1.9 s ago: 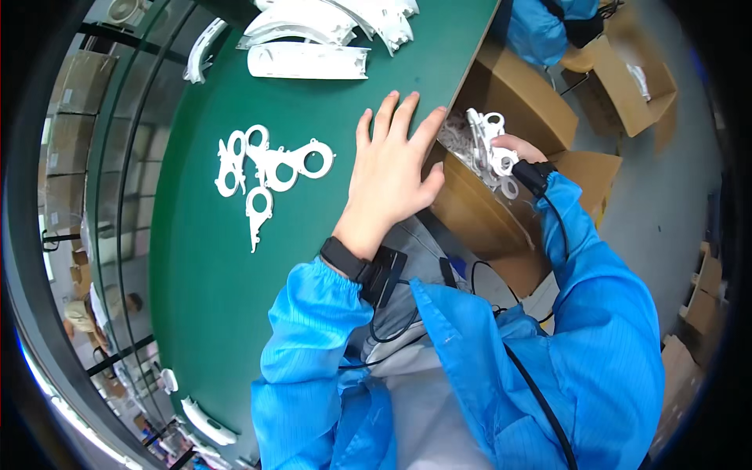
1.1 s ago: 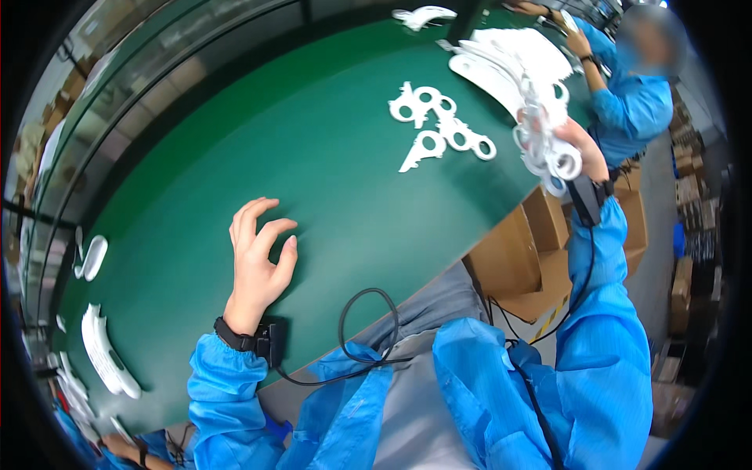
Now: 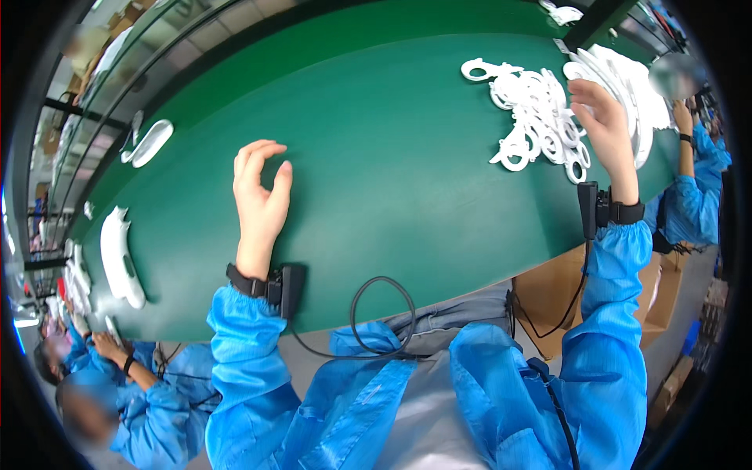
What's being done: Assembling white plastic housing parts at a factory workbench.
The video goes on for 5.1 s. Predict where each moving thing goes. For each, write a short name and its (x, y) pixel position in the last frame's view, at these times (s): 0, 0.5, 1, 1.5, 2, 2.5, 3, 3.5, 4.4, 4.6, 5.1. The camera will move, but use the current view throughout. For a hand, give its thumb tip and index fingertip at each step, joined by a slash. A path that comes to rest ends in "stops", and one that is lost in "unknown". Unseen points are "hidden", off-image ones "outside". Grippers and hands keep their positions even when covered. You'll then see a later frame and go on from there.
white curved housing with grille: (152, 142) (152, 142) (152, 142) (179, 98) (293, 210) (296, 196) (302, 190) (344, 174) (312, 16) (318, 9) (350, 5)
white plastic ring lever: (512, 152) (499, 148) (427, 141) (378, 153) (352, 160) (361, 162) (354, 167) (351, 167) hidden hidden hidden
left hand: (285, 166)/(282, 150) (255, 160)/(256, 154) (249, 140)/(251, 132) (180, 105)/(172, 108) (322, 169)/(314, 141) (333, 175)/(339, 160) (345, 187)/(343, 157) (333, 202)/(340, 166) (265, 27)/(270, 15) (277, 21)/(276, 11) (302, 13)/(299, 3)
right hand: (575, 109)/(568, 83) (508, 139)/(488, 132) (431, 133)/(408, 130) (403, 163)/(401, 148) (388, 172)/(387, 163) (375, 176)/(373, 162) (368, 186)/(374, 164) (382, 209)/(368, 171) (295, 155)/(298, 132) (299, 122)/(296, 116) (247, 135)/(248, 133)

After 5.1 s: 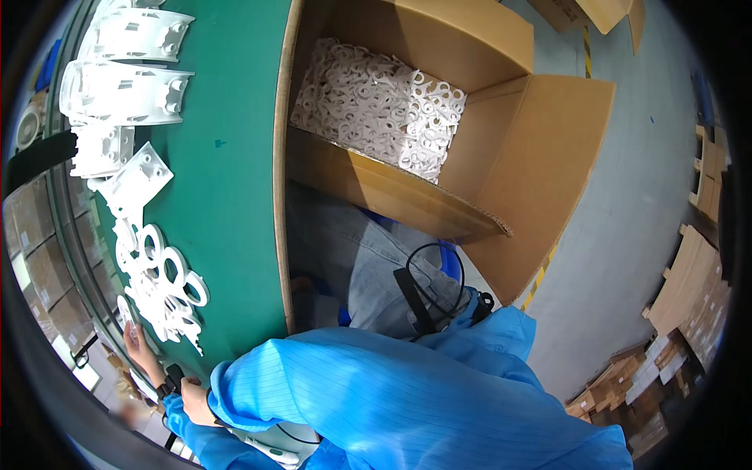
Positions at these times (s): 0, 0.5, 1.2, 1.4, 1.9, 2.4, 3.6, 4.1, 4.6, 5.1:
white curved housing with grille: (126, 315) (113, 308) (75, 291) stops
white curved housing with grille: hidden hidden (211, 446) (211, 446) (211, 446) (211, 446) (208, 412) (171, 398) (225, 433) (242, 465)
white plastic ring lever: hidden hidden hidden hidden hidden (136, 294) (208, 377) (172, 353) (192, 353) (201, 383)
left hand: (135, 327)/(128, 322) (121, 314)/(103, 309) (183, 356)/(181, 353) (182, 349)/(181, 346) (181, 349)/(180, 342) (180, 352)/(178, 346) (205, 397)/(212, 401) (192, 409)/(192, 400) (211, 389)/(197, 386) (218, 387)/(197, 393)
right hand: (208, 417)/(208, 408) (209, 390)/(201, 375) (210, 384)/(202, 381) (147, 325)/(130, 309) (190, 193)/(174, 175) (120, 304)/(132, 282) (220, 370)/(211, 367) (184, 353)/(176, 347) (195, 352)/(189, 344) (210, 378)/(205, 373)

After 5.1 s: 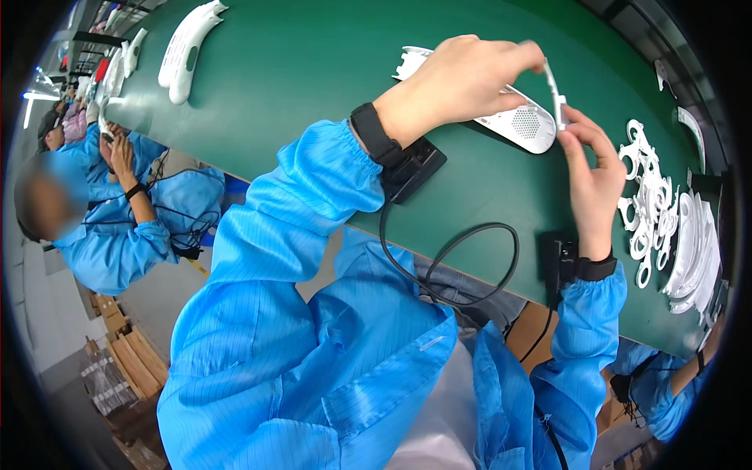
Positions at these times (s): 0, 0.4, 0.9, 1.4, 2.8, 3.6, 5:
white curved housing with grille: (484, 103) (490, 109) (495, 106) (489, 98) (490, 79) outside hidden
white plastic ring lever: (556, 99) (537, 118) (531, 115) (533, 106) (514, 91) outside hidden
white curved housing with grille: outside outside outside outside outside outside (537, 116)
left hand: (522, 102)/(540, 67) (510, 99)/(524, 95) (505, 98)/(518, 92) (511, 90)/(521, 83) (480, 95)/(499, 74) outside (510, 82)/(522, 57)
right hand: (564, 134)/(567, 128) (542, 150)/(552, 143) (528, 143)/(542, 131) (536, 133)/(546, 127) (518, 149)/(526, 116) (658, 165)/(655, 153) (591, 140)/(596, 132)

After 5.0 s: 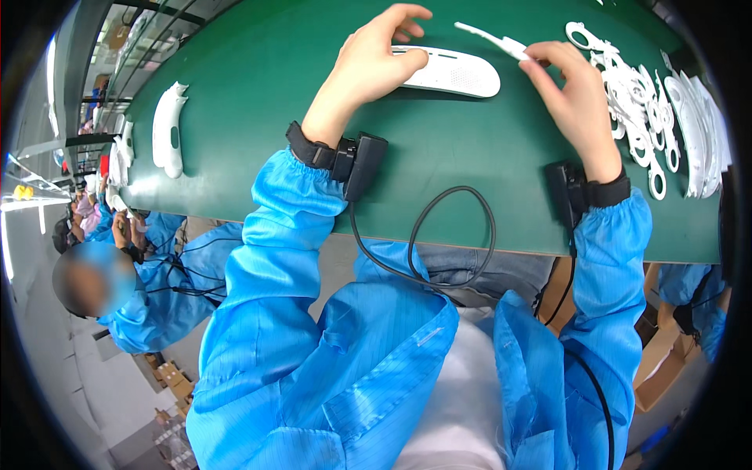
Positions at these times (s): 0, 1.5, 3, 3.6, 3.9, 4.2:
white curved housing with grille: (432, 69) (428, 76) (426, 73) outside outside outside
white plastic ring lever: (501, 42) (462, 78) (463, 76) outside hidden hidden
white plastic ring lever: hidden hidden hidden hidden (553, 42) (514, 36)
left hand: (420, 52)/(424, 23) (440, 99)/(447, 69) (452, 99)/(450, 56) (407, 6)/outside outside unknown
right hand: (527, 66)/(530, 55) (486, 101)/(484, 93) (484, 108)/(481, 92) (557, 52)/(567, 27) (548, 81)/(542, 59) (505, 82)/(497, 63)

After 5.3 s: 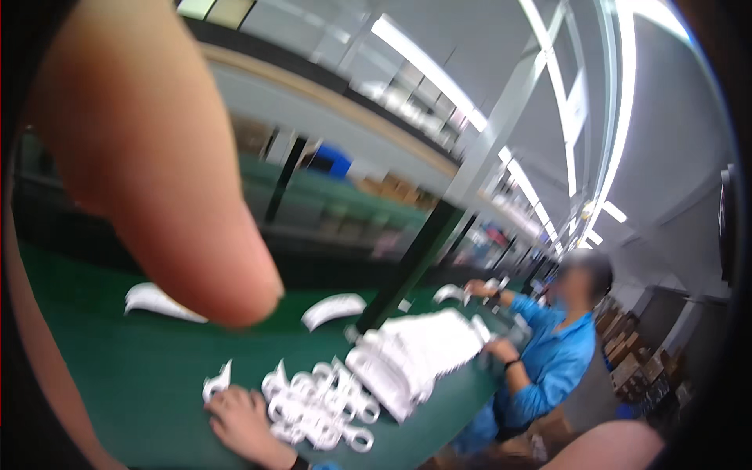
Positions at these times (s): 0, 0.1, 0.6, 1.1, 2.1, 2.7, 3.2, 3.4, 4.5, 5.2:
white plastic ring lever: (217, 383) (226, 382) (224, 387) (194, 383) (171, 407) outside hidden hidden hidden hidden
white plastic ring lever: hidden hidden hidden hidden hidden hidden (291, 383) (263, 380) (182, 408) (200, 392)
right hand: (215, 421)/(208, 403) (217, 419)/(210, 402) (224, 424)/(218, 403) (216, 404)/(212, 398) (195, 424)/(194, 416) (220, 412)/(208, 406) (289, 367)/(282, 356) (268, 378)/(263, 363) (209, 422)/(185, 399) (210, 403)/(214, 394)

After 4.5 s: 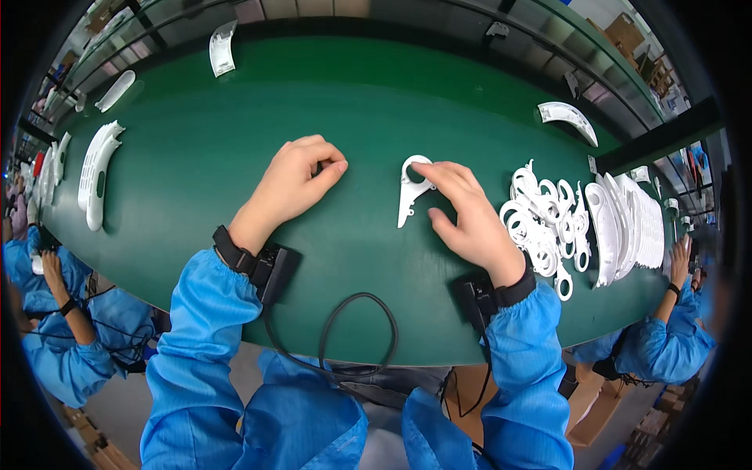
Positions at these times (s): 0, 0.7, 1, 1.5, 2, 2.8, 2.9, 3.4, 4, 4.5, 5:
white plastic ring lever: (411, 187) (434, 169) (435, 160) (454, 159) (396, 189) (395, 193) (395, 192) (387, 190) (386, 196) (385, 206) (371, 158)
white curved housing with grille: (222, 48) (245, 31) (256, 40) (326, 186) (367, 194) (395, 177) (394, 173) (399, 169) (397, 168) (394, 191) (384, 158)
left hand: (342, 165)/(338, 166) (271, 57)/(260, 50) (251, 46)/(247, 55) (268, 159)/(274, 139) (366, 206)/(368, 156) (367, 185)/(374, 178) (365, 185)/(373, 180) (378, 209)/(386, 177) (369, 221)/(383, 187) (361, 229)/(383, 180) (356, 179)/(351, 128)
right hand: (438, 209)/(422, 175) (439, 185)/(449, 174) (448, 180)/(446, 167) (467, 172)/(470, 167) (406, 202)/(417, 194) (403, 222)/(406, 205) (401, 221)/(405, 205) (407, 217)/(408, 210) (380, 262)/(400, 208) (384, 271)/(397, 214) (429, 217)/(439, 184)

